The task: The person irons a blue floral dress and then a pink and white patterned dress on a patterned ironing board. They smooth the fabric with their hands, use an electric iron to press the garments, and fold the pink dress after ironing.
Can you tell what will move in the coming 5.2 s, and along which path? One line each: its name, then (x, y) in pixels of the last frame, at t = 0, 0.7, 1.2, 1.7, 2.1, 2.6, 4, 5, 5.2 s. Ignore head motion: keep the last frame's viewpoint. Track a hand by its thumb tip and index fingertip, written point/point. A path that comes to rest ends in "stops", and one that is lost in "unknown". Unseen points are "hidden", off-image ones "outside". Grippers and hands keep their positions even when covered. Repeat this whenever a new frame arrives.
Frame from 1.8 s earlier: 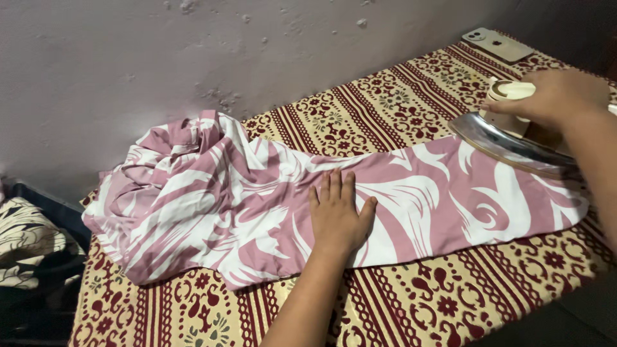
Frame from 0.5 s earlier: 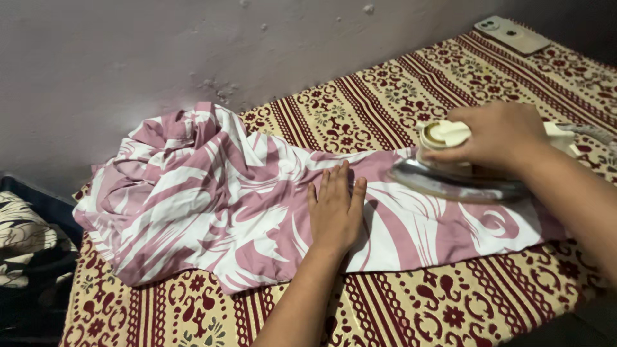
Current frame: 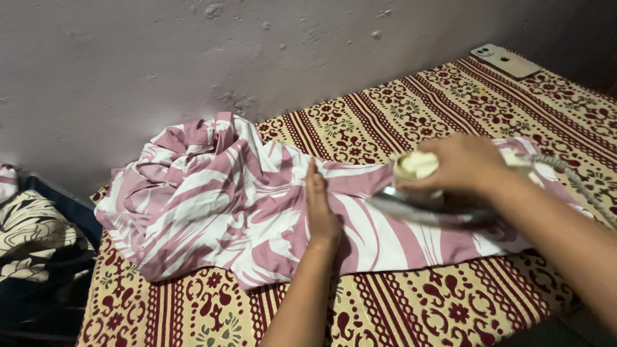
cream and chrome electric iron: (442, 193) (391, 182) (378, 168) (385, 212) (367, 166) (361, 240) (356, 263) (429, 261) (449, 208)
pink and white patterned dress: (281, 207) (270, 209) (271, 209) (269, 213) (285, 201) (287, 202) (285, 200) (281, 205) (281, 205)
left hand: (317, 177)/(313, 161) (284, 181)/(288, 162) (282, 184)/(289, 165) (269, 187)/(279, 168) (236, 193)/(252, 178) (242, 190)/(261, 178) (234, 201)/(255, 186) (317, 210)/(315, 192) (355, 211)/(343, 185)
right hand: (399, 190)/(419, 174) (341, 174)/(372, 150) (329, 157)/(363, 138) (330, 204)/(366, 181) (319, 154)/(352, 136) (314, 243)/(338, 201) (308, 272)/(332, 221) (375, 252)/(403, 207) (394, 195)/(424, 178)

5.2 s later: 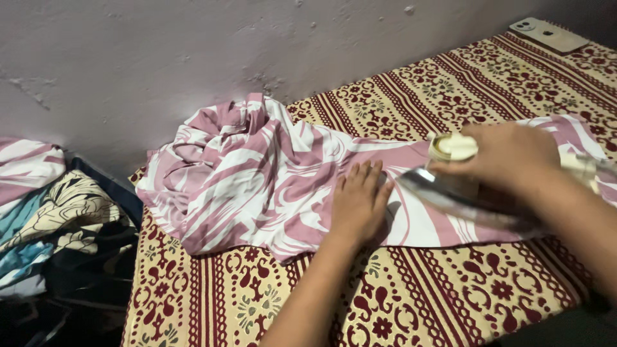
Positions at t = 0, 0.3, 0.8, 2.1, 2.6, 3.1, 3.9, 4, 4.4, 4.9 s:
cream and chrome electric iron: (487, 183) (499, 155) (559, 196) (574, 124) (543, 205) (503, 128) (423, 141) (419, 138) (410, 183) (390, 141)
pink and white patterned dress: (313, 185) (313, 185) (313, 185) (313, 185) (313, 185) (313, 185) (334, 190) (331, 189) (323, 195) (324, 194)
left hand: (391, 185)/(377, 160) (396, 192)/(376, 166) (403, 190)/(371, 170) (408, 189)/(386, 160) (398, 176)/(380, 154) (397, 171)/(378, 153) (325, 138)/(322, 138) (325, 138)/(322, 138) (322, 136)/(318, 137) (321, 135)/(317, 134)
right hand: (431, 169)/(461, 155) (451, 142)/(485, 125) (517, 176)/(554, 151) (534, 105)/(577, 83) (494, 189)/(525, 165) (456, 111)/(489, 92) (373, 127)/(409, 111) (370, 125)/(404, 108) (365, 176)/(399, 154) (345, 132)/(380, 116)

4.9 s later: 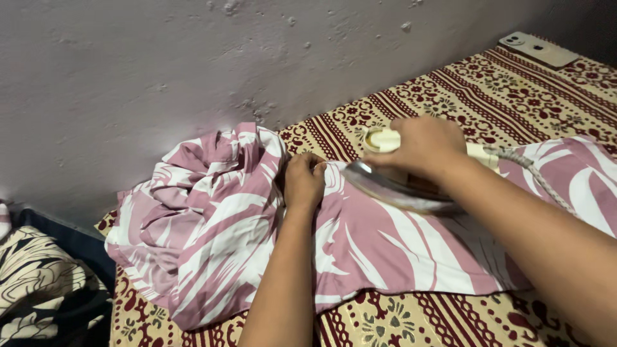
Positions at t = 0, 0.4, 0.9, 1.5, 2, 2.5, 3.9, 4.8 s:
cream and chrome electric iron: (410, 173) (428, 292) (414, 207) (430, 276) (483, 305) (571, 207) outside outside
pink and white patterned dress: (328, 227) (325, 222) (271, 229) (318, 215) (342, 212) (331, 218) stops
left hand: (324, 164)/(319, 163) (324, 164)/(322, 161) (309, 193)/(319, 183) (312, 217)/(302, 199) (336, 204)/(341, 197) (409, 226)/(385, 193) (518, 204)/(482, 167) (508, 256)/(489, 216)
right hand: (360, 167)/(394, 145) (371, 298)/(394, 241) (355, 197)/(383, 166) (357, 259)/(379, 213) (399, 289)/(415, 226) (494, 178)/(524, 158) outside outside

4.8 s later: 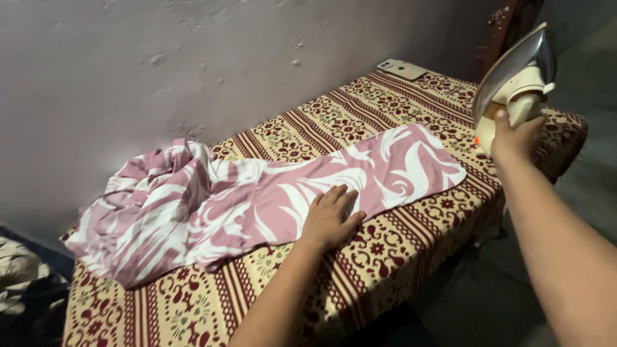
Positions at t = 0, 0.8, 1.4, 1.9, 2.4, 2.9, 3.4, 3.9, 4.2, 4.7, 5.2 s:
cream and chrome electric iron: (511, 94) (518, 96) (518, 96) (518, 96) (518, 96) (518, 96) (518, 96) (516, 93) (511, 91) (407, 178) (380, 143)
pink and white patterned dress: (246, 204) (241, 208) (260, 172) (268, 170) (280, 157) (270, 165) (271, 173) (273, 172) (264, 173) (264, 173) (253, 172)
left hand: (361, 215)/(353, 192) (237, 248)/(233, 242) (194, 86)/(190, 87) (334, 121)/(326, 106) (430, 248)/(420, 221) (405, 217)/(401, 214) (408, 232)/(411, 213) (419, 225)/(409, 209) (395, 226)/(388, 196) (362, 201)/(350, 183) (302, 178)/(289, 164)
right hand: (498, 117)/(531, 114) (446, 184)/(441, 178) (417, 204)/(402, 202) (486, 176)/(504, 166) (509, 112)/(545, 90) (458, 190)/(462, 173) (488, 195)/(478, 180) (495, 129)/(537, 118) (498, 102)/(529, 105) (379, 164)/(399, 144) (353, 132)/(375, 117)

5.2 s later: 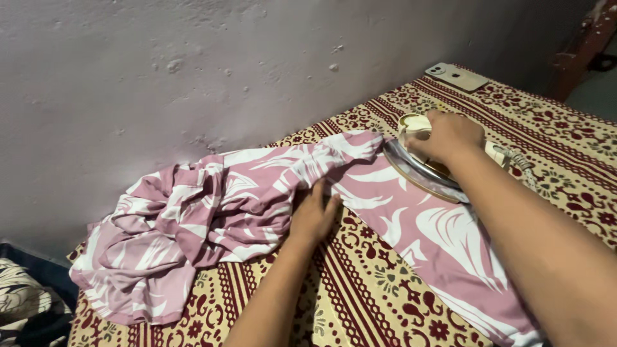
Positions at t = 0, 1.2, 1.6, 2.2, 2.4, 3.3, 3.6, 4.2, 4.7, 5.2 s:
cream and chrome electric iron: (436, 162) (394, 163) (400, 126) (367, 202) (373, 165) (375, 213) (434, 175) (435, 263) (374, 193) (401, 228)
pink and white patterned dress: (284, 188) (265, 171) (265, 163) (259, 172) (264, 170) (258, 173) (264, 174) (264, 174) (261, 176) (262, 181)
left hand: (337, 196)/(322, 176) (315, 143)/(305, 127) (314, 142)/(304, 126) (308, 129)/(309, 129) (308, 141)/(314, 138) (305, 165)/(303, 156) (340, 205)/(339, 180) (320, 191)/(313, 175) (279, 179)/(279, 160) (320, 195)/(318, 173)
right hand: (402, 146)/(428, 128) (368, 158)/(389, 141) (376, 119)/(402, 105) (342, 197)/(361, 174) (348, 161)/(371, 147) (351, 206)/(370, 179) (404, 159)/(431, 151) (407, 248)/(427, 218) (344, 185)/(367, 161) (372, 218)/(394, 194)

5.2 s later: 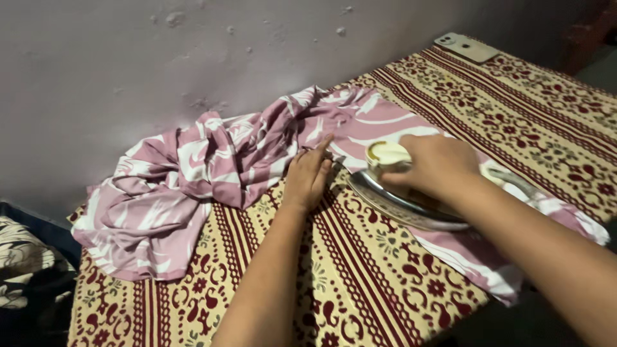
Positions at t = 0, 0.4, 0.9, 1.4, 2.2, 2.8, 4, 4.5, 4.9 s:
cream and chrome electric iron: (413, 189) (484, 234) (516, 172) (509, 291) (530, 256) (538, 186) (531, 181) (506, 327) (543, 263)
left hand: (329, 159)/(328, 137) (348, 174)/(343, 159) (357, 203)/(353, 181) (363, 217)/(371, 197) (368, 212)/(368, 196) (363, 217)/(363, 201) (355, 214)/(359, 200) (345, 208)/(352, 194) (345, 207)/(351, 196)
right hand: (382, 181)/(405, 157) (459, 217)/(496, 203) (480, 152)/(511, 137) (475, 276)/(508, 244) (487, 239)/(519, 215) (497, 165)/(538, 147) (494, 160)/(533, 145) (469, 307)/(495, 266) (491, 232)/(528, 217)

